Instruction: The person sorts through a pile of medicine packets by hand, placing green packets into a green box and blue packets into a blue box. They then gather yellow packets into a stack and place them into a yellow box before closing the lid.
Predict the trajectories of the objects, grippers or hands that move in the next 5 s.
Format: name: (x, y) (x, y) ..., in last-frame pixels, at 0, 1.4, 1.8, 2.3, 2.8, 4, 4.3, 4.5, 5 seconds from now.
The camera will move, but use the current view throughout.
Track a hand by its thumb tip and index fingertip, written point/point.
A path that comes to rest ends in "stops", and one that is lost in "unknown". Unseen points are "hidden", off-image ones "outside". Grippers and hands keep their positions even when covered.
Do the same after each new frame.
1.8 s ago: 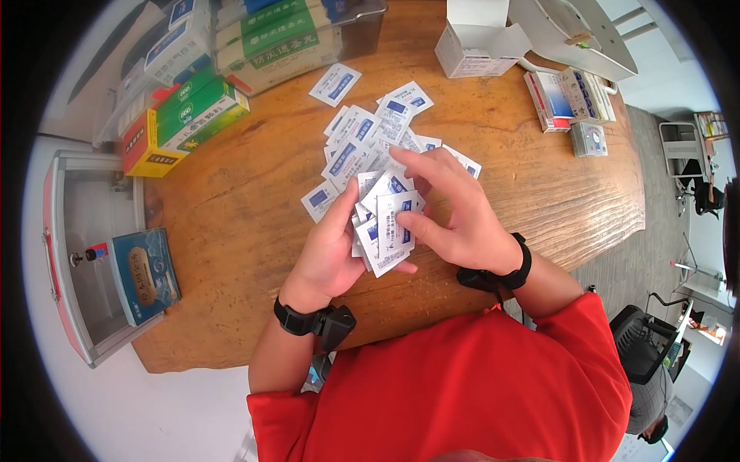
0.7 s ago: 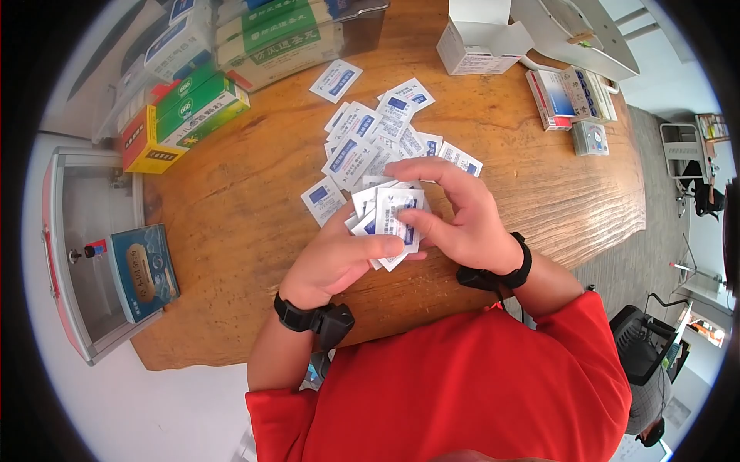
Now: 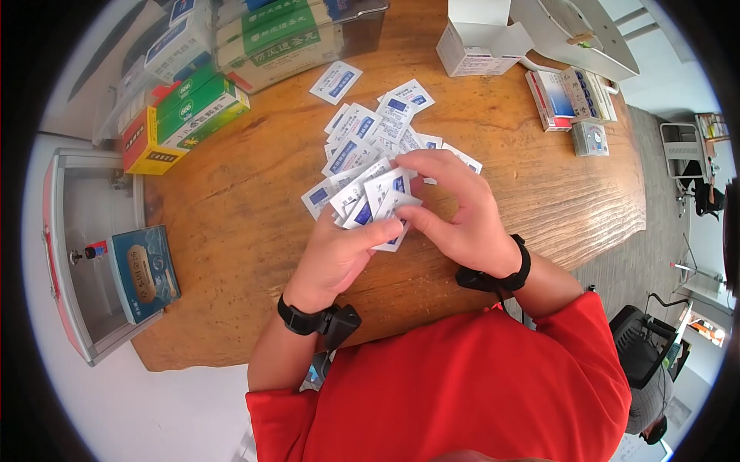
stack of white and blue packets: (377, 203) (357, 205) (363, 204) (373, 209) (370, 203) (377, 213) (380, 215) (379, 213) (375, 207)
left hand: (396, 223)/(391, 167) (355, 201)/(389, 172) (359, 200)/(390, 164) (395, 228)/(399, 179) (376, 215)/(391, 170) (394, 233)/(404, 177) (383, 224)/(406, 184) (383, 220)/(403, 186) (362, 198)/(390, 170)
right hand: (404, 210)/(400, 163) (403, 217)/(395, 183) (410, 206)/(408, 199) (415, 207)/(412, 198) (416, 205)/(419, 199) (417, 198)/(417, 190) (426, 184)/(430, 182) (425, 183)/(428, 182) (424, 185)/(422, 188)

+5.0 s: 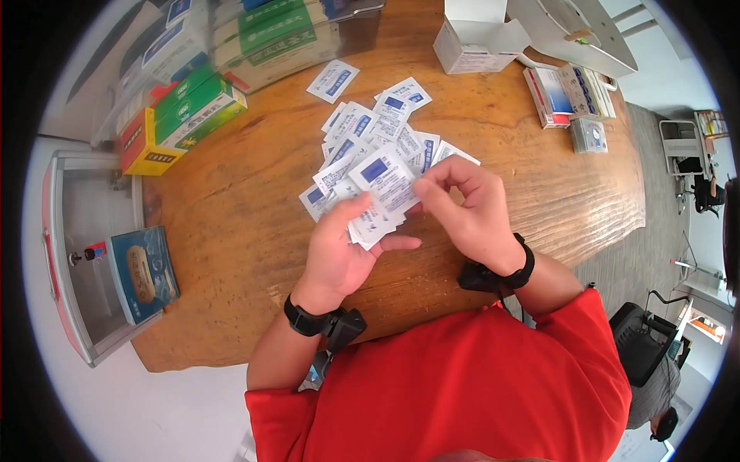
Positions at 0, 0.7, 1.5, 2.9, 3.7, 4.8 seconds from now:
stack of white and blue packets: (372, 206) (386, 218) (406, 225) (411, 227) (421, 227) (424, 222)
left hand: (359, 196)/(388, 168) (403, 232)/(411, 186) (395, 246)/(404, 193) (394, 248)/(399, 199) (400, 249)/(412, 198) (414, 239)/(424, 201)
right hand: (421, 182)/(419, 186) (399, 243)/(387, 199) (426, 237)/(418, 206) (428, 242)/(421, 191) (427, 242)/(422, 184) (448, 231)/(443, 225)

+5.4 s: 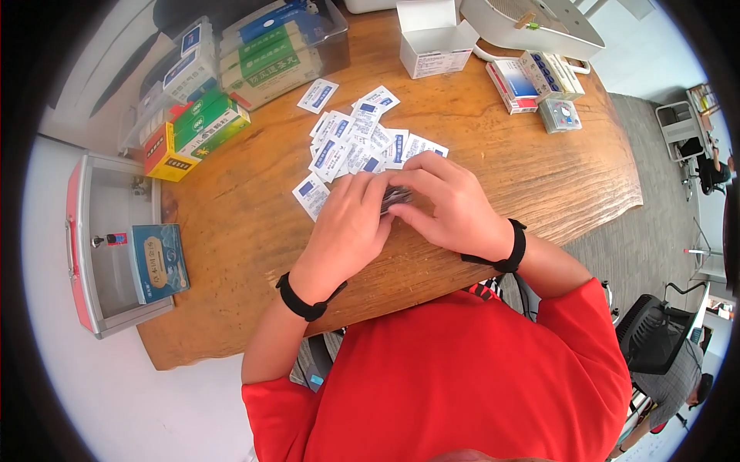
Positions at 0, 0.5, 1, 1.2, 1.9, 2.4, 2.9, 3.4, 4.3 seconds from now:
left hand: (387, 215)/(389, 178) (388, 215)/(393, 179) (388, 217)/(395, 179) (389, 216)/(396, 178) (383, 215)/(389, 186) (385, 216)/(388, 188) (384, 213)/(389, 177) (383, 217)/(386, 180) (377, 204)/(370, 172)
right hand: (400, 204)/(398, 184) (407, 195)/(410, 183) (409, 189)/(415, 183) (412, 188)/(416, 181) (438, 183)/(438, 179) (436, 193)/(430, 174) (418, 219)/(400, 173) (416, 217)/(415, 160) (413, 208)/(407, 172)

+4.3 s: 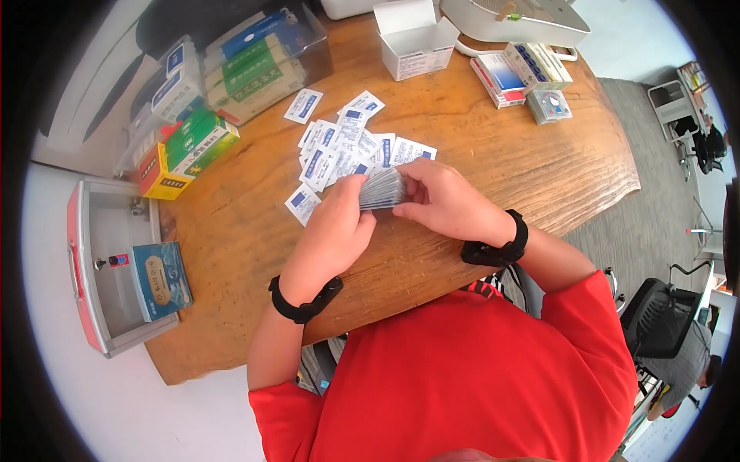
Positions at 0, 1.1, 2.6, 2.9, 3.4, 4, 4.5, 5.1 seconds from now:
stack of white and blue packets: (382, 191) (387, 199) (437, 18) (425, 45) (418, 68) (425, 83) (419, 81) (419, 81)
white cardboard box: (415, 49) (415, 49) (414, 49) (411, 56) (413, 74) (419, 70) stops
left hand: (368, 211)/(359, 179) (378, 215)/(364, 182) (403, 78)/(401, 69) (400, 80)/(399, 71) (405, 89)/(405, 81) (409, 95)/(409, 84) (401, 89)/(402, 70) (291, 208)/(275, 181)
right hand: (403, 212)/(395, 176) (387, 220)/(379, 182) (438, 24)/(444, 4) (430, 53)/(424, 33) (424, 80)/(422, 61) (435, 73)/(423, 73) (431, 69)/(422, 69) (420, 153)/(419, 133)

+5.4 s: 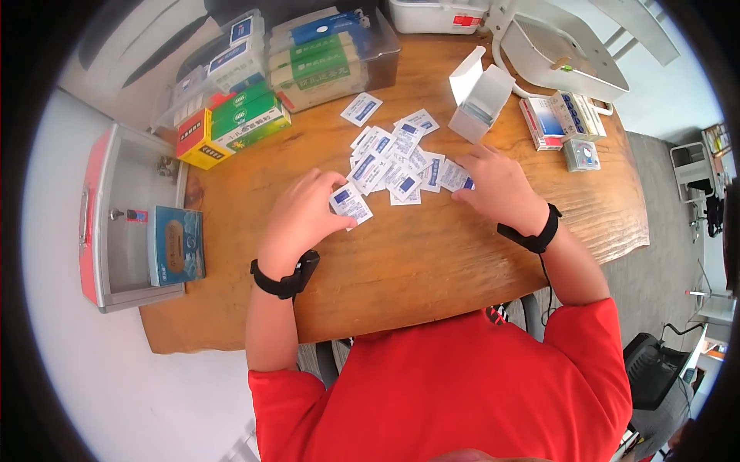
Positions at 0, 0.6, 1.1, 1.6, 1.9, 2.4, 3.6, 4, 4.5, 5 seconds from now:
white and blue packet: (350, 204) (361, 184) (334, 171) (315, 167) (303, 172) (312, 171) (317, 174) (319, 175) (331, 180) (317, 173)
white and blue packet: (457, 178) (411, 179) (351, 175) (314, 166) (298, 166) (313, 171) hidden hidden hidden hidden
white and blue packet: (368, 172) (368, 172) (368, 172) (368, 172) (368, 172) (377, 167) (321, 176) (324, 177) hidden hidden
white and blue packet: hidden hidden hidden hidden hidden hidden (369, 174) (372, 148) (335, 181) (318, 173)
left hand: (349, 222)/(339, 184) (361, 192)/(362, 181) (356, 178)/(359, 168) (305, 157)/(328, 150) (291, 155)/(307, 142) (306, 155)/(316, 137) (302, 148)/(316, 149) (286, 142)/(324, 147) (333, 163)/(356, 153) (314, 157)/(320, 146)
right hand: (458, 194)/(464, 170) (419, 175)/(417, 173) (366, 170)/(372, 170) (390, 165)/(375, 141) (380, 181)/(356, 161) (383, 163)/(377, 151) (374, 174)/(369, 136) (372, 158)/(371, 146) (355, 148)/(358, 135) (392, 164)/(380, 139)

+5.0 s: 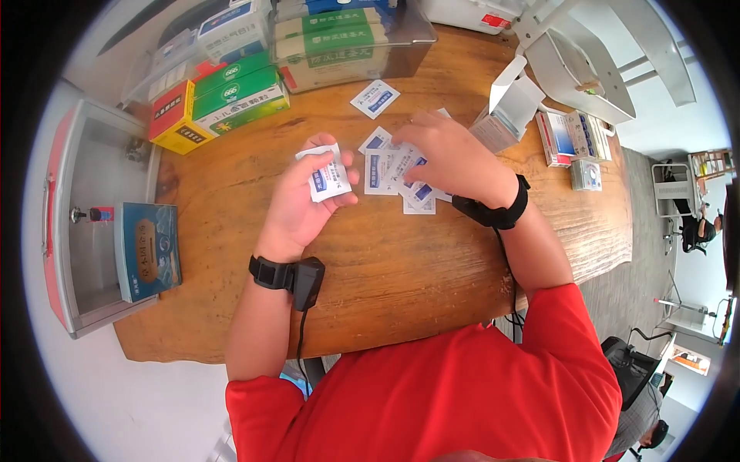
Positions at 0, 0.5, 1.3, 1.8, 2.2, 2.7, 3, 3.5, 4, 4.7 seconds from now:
white and blue packet: (326, 172) (358, 195) (324, 171) (355, 183) (352, 191) (353, 194) (326, 173) (326, 173) (332, 175) (324, 170)
white and blue packet: (382, 172) (385, 168) (392, 162) (374, 153) (376, 157) (363, 189) (327, 172) (327, 172) (333, 174) hidden
left hand: (324, 153)/(331, 139) (361, 181)/(391, 168) (317, 142)/(330, 136) (313, 140)/(378, 144) (325, 140)/(378, 147) (319, 141)/(385, 159) (321, 146)/(347, 130) (313, 143)/(335, 138) (301, 137)/(340, 141) (315, 147)/(330, 131)
right hand: (412, 168)/(401, 139) (372, 179)/(364, 164) (388, 174)/(376, 135) (366, 163)/(366, 156) (376, 166)/(383, 160) (373, 197)/(366, 171) (387, 159)/(396, 123) (414, 191)/(411, 141) (418, 147)/(408, 133) (428, 150)/(420, 124)

